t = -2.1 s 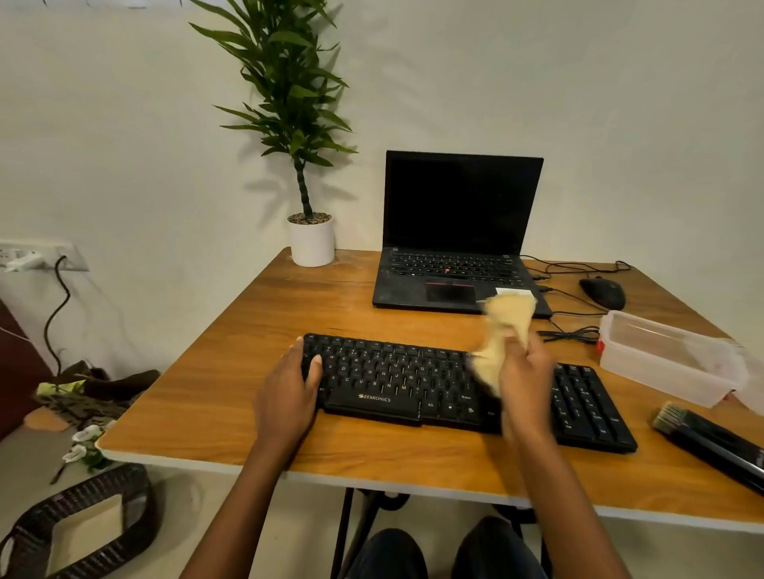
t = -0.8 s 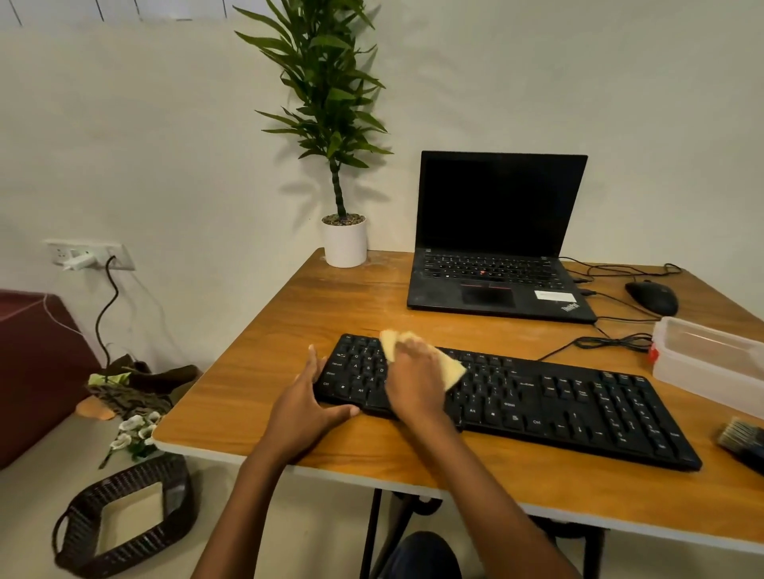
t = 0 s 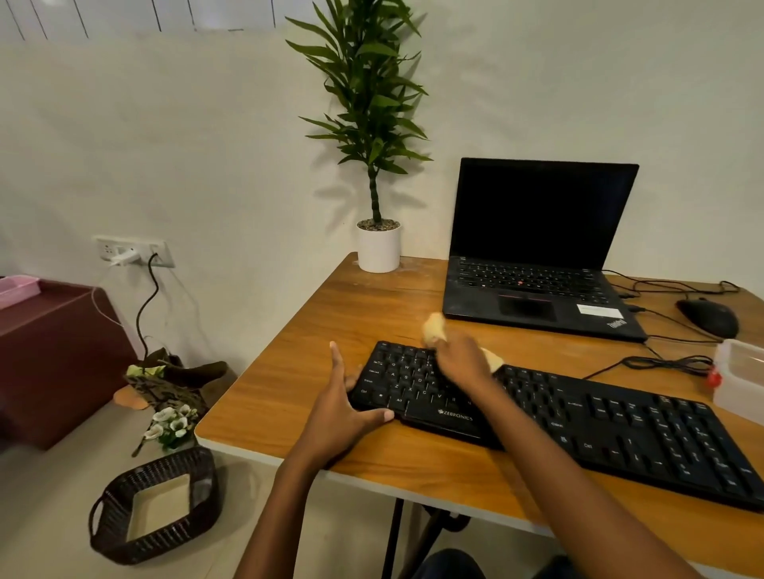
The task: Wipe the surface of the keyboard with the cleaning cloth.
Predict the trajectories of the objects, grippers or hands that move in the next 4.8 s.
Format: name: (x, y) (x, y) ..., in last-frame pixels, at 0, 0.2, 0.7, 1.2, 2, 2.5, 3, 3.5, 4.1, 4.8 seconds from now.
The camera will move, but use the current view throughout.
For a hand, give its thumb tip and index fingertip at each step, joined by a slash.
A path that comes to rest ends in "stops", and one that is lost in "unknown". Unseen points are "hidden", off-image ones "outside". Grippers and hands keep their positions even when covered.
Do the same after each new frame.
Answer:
yellow cleaning cloth: (458, 341) (397, 350) (386, 398) (650, 448) (601, 386) (581, 381) (601, 379) (609, 377) (608, 411) (607, 428)
left hand: (396, 413)/(331, 340) (392, 413)/(331, 339) (389, 391)/(324, 323) (434, 418)/(390, 333) (555, 451)/(546, 360) stops
right hand: (438, 336)/(435, 336) (370, 349)/(372, 328) (358, 414)/(350, 408) (667, 422)/(643, 410) (632, 383)/(614, 362) (596, 376)/(583, 364) (614, 376)/(607, 360) (625, 378)/(608, 368) (616, 415)/(604, 400) (624, 414)/(600, 410)

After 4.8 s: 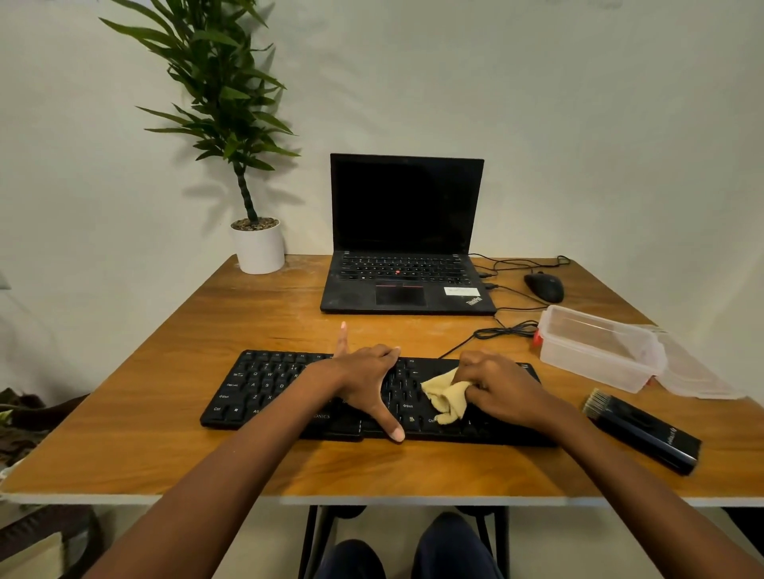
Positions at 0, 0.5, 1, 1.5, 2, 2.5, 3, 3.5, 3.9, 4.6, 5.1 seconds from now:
yellow cleaning cloth: (448, 395) (463, 379) (483, 400) (539, 401) (535, 389) (518, 361) (530, 379) (481, 342) (457, 346) (444, 349) (413, 346)
left hand: (405, 425)/(400, 339) (407, 421)/(408, 335) (402, 420)/(404, 333) (392, 420)/(393, 342) (393, 423)/(394, 342) (392, 424)/(395, 345) (392, 421)/(396, 343) (393, 424)/(390, 342) (392, 422)/(389, 341) (394, 423)/(390, 341) (333, 430)/(309, 344)
right hand: (459, 381)/(444, 381) (470, 381)/(472, 374) (478, 387)/(476, 381) (541, 389)/(537, 393) (536, 378)/(539, 386) (525, 355)/(526, 359) (531, 369)/(534, 374) (491, 342)/(485, 339) (465, 347)/(455, 345) (446, 354)/(444, 360) (411, 350)/(409, 350)

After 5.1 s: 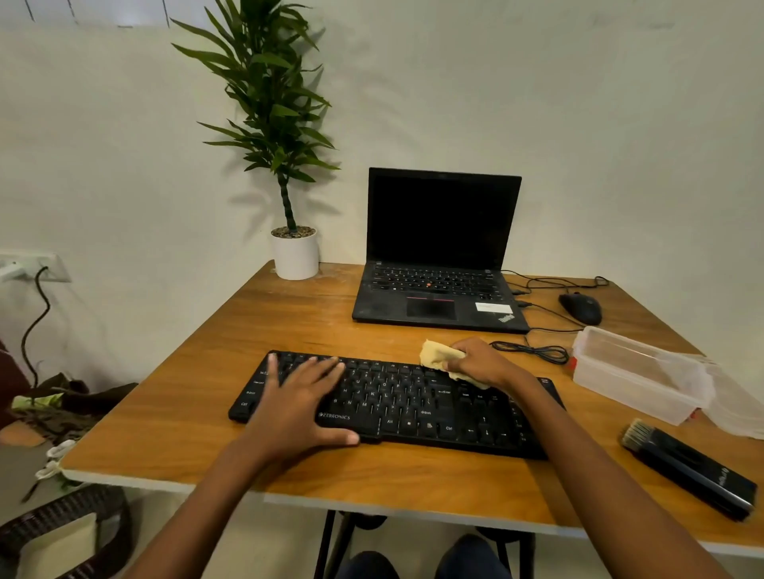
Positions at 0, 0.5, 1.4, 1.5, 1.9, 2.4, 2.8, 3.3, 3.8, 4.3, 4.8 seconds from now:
yellow cleaning cloth: (444, 359) (391, 351) (317, 344) (333, 345) (323, 344) (329, 344) (271, 340) (411, 353) (266, 340) (278, 341) (207, 338)
left hand: (365, 436)/(343, 350) (314, 436)/(256, 345) (311, 435)/(238, 341) (311, 435)/(239, 342) (314, 434)/(241, 341) (310, 434)/(233, 340) (310, 433)/(231, 341) (313, 433)/(229, 341) (314, 431)/(232, 340) (278, 342)/(258, 293) (197, 336)/(196, 336)
right hand: (443, 363)/(440, 363) (392, 355)/(393, 355) (320, 352)/(325, 347) (338, 352)/(340, 352) (326, 350)/(328, 351) (336, 351)/(339, 352) (280, 344)/(279, 345) (413, 357)/(414, 360) (277, 343)/(276, 345) (268, 344)/(256, 337) (331, 353)/(328, 349)

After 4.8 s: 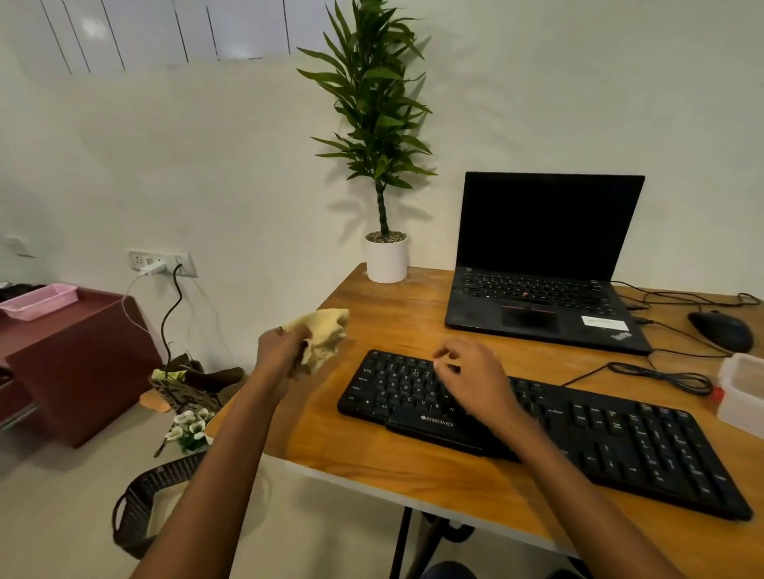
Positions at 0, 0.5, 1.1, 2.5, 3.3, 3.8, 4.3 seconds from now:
yellow cleaning cloth: (316, 335) (368, 346) (361, 350) (322, 404) (328, 400) (324, 414) (353, 369)
left hand: (309, 334)/(307, 333) (363, 347)/(371, 343) (362, 347)/(365, 350) (341, 380)/(332, 384) (348, 372)/(344, 379) (341, 384)/(337, 390) (359, 350)/(350, 359)
right hand: (433, 360)/(429, 356) (409, 412)/(417, 367) stops

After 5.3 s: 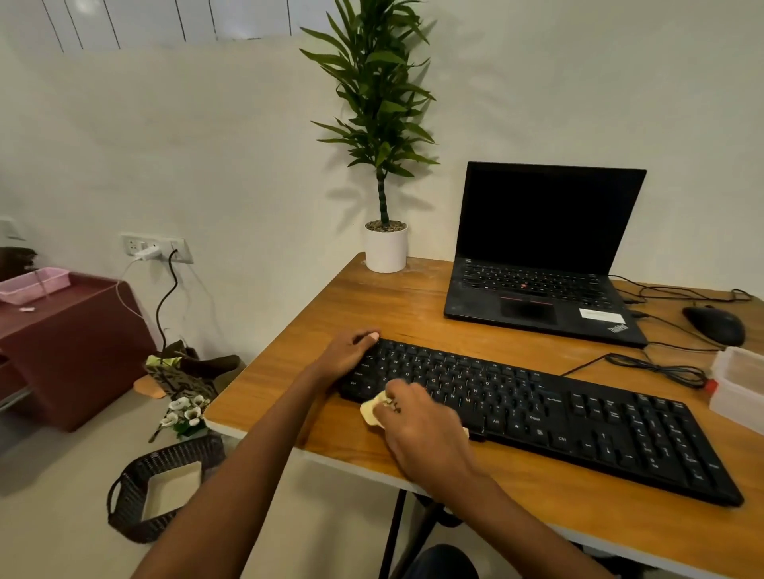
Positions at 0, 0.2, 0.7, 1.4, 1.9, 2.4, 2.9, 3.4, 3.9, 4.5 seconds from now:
yellow cleaning cloth: (377, 409) (363, 411) (370, 412) (380, 416) (381, 416) (467, 438) (489, 449) (516, 452) (504, 445) (577, 468)
left hand: (377, 334)/(384, 329) (375, 340)/(385, 336) (376, 337)/(391, 336) (378, 335)/(389, 334) (376, 337)/(389, 334) (377, 337)/(390, 335) (379, 340)/(390, 334) (455, 436)/(501, 352) (457, 438)/(509, 352) (453, 436)/(512, 351)
right hand: (385, 441)/(381, 416) (373, 430)/(370, 417) (381, 452)/(379, 430) (377, 439)/(383, 424) (379, 456)/(385, 435) (476, 485)/(465, 454) (486, 500)/(479, 458) (526, 494)/(516, 460) (507, 472)/(504, 450) (583, 500)/(578, 470)

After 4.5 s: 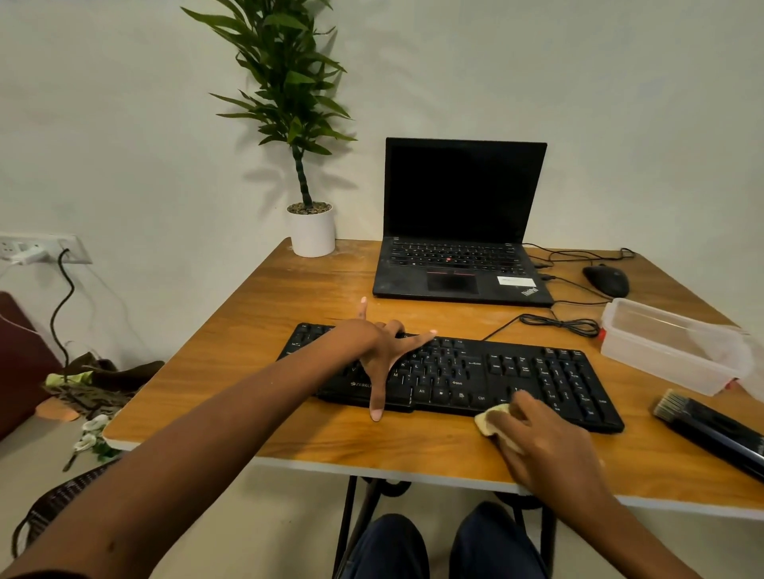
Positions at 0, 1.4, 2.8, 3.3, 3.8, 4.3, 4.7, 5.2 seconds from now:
yellow cleaning cloth: (493, 423) (504, 422) (459, 419) (546, 428) (546, 429) (598, 432) (518, 422) (633, 438)
left hand: (381, 412)/(434, 322) (381, 413)/(434, 324) (381, 413)/(432, 327) (427, 405)/(456, 322) (483, 417)/(515, 328) stops
right hand: (500, 450)/(493, 424) (492, 433)/(501, 422) (457, 440)/(458, 420) (538, 452)/(537, 427) (547, 460)/(541, 434) (600, 471)/(592, 438) (517, 449)/(512, 427) (625, 462)/(622, 436)

